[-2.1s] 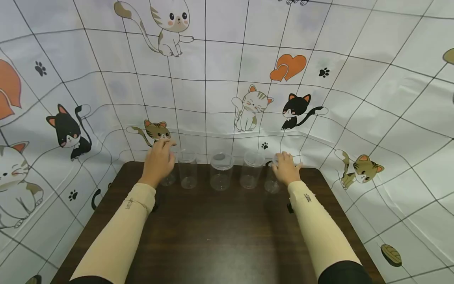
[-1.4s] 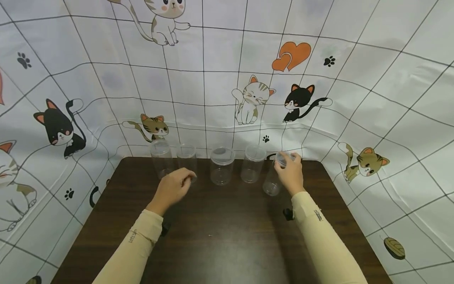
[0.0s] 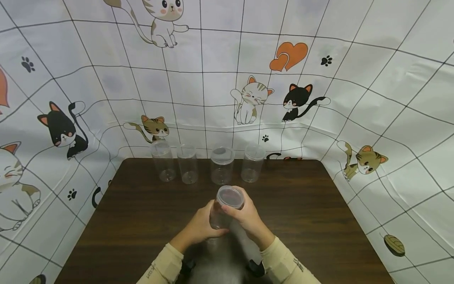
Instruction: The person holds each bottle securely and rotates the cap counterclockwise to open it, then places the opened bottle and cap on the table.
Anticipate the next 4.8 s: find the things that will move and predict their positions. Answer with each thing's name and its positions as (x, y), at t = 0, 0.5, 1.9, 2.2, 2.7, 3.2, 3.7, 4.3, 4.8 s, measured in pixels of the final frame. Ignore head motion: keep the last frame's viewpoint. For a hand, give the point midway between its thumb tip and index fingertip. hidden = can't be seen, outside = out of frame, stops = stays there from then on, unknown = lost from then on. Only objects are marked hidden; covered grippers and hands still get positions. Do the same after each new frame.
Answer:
clear plastic jar: (223, 212) (222, 219) (213, 219) (210, 216) (214, 223) (209, 214) (212, 215) (211, 216) (207, 215)
round translucent lid: (231, 196) (229, 201) (218, 200) (215, 197) (219, 203) (213, 192) (218, 196) (218, 195) (214, 196)
left hand: (224, 216) (225, 226) (215, 223) (212, 221) (217, 228) (212, 218) (215, 220) (215, 218) (211, 216)

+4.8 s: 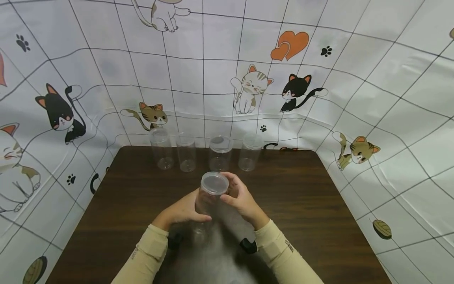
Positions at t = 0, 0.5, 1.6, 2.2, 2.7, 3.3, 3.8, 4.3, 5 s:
round translucent lid: (215, 183) (222, 184) (224, 183) (217, 178) (222, 183) (217, 177) (219, 181) (212, 176) (218, 182)

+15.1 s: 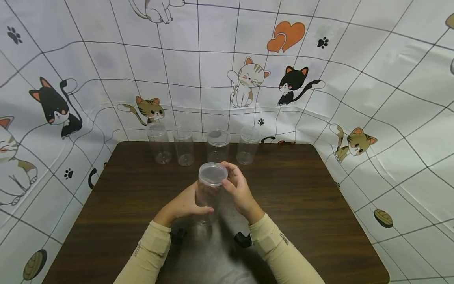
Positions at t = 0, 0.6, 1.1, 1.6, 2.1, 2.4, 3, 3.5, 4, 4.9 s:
clear plastic jar: (208, 194) (207, 194) (206, 196) (207, 197) (206, 193) (204, 192) (203, 189) (198, 186) (196, 185) (182, 176)
round translucent lid: (214, 173) (212, 173) (211, 176) (212, 177) (210, 173) (211, 174) (229, 160) (253, 164) (264, 172) (263, 174)
left hand: (212, 195) (211, 195) (211, 197) (212, 196) (210, 195) (209, 194) (205, 191) (200, 187) (199, 187) (184, 178)
right hand: (218, 171) (221, 167) (217, 173) (217, 168) (219, 170) (209, 175) (230, 162) (252, 162) (263, 171) (263, 174)

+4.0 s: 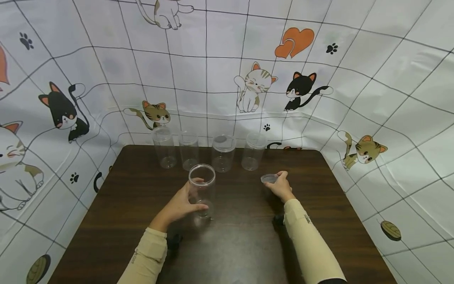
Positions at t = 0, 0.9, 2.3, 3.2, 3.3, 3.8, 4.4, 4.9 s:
clear plastic jar: (202, 192) (188, 181) (149, 171) stops
wider clear plastic jar: (253, 153) (253, 153) (253, 153) (253, 153) (252, 153) (236, 175) (213, 192) (213, 193)
wider round translucent lid: (256, 139) (256, 139) (256, 139) (256, 139) (255, 139) (245, 157) (220, 176) (221, 177)
left hand: (204, 193) (189, 183) (150, 175) (148, 195) (149, 198) (176, 201) (210, 197) (210, 197)
right hand: (268, 177) (269, 179) (270, 177) (254, 142) (254, 142) (244, 161) (219, 179) (214, 177)

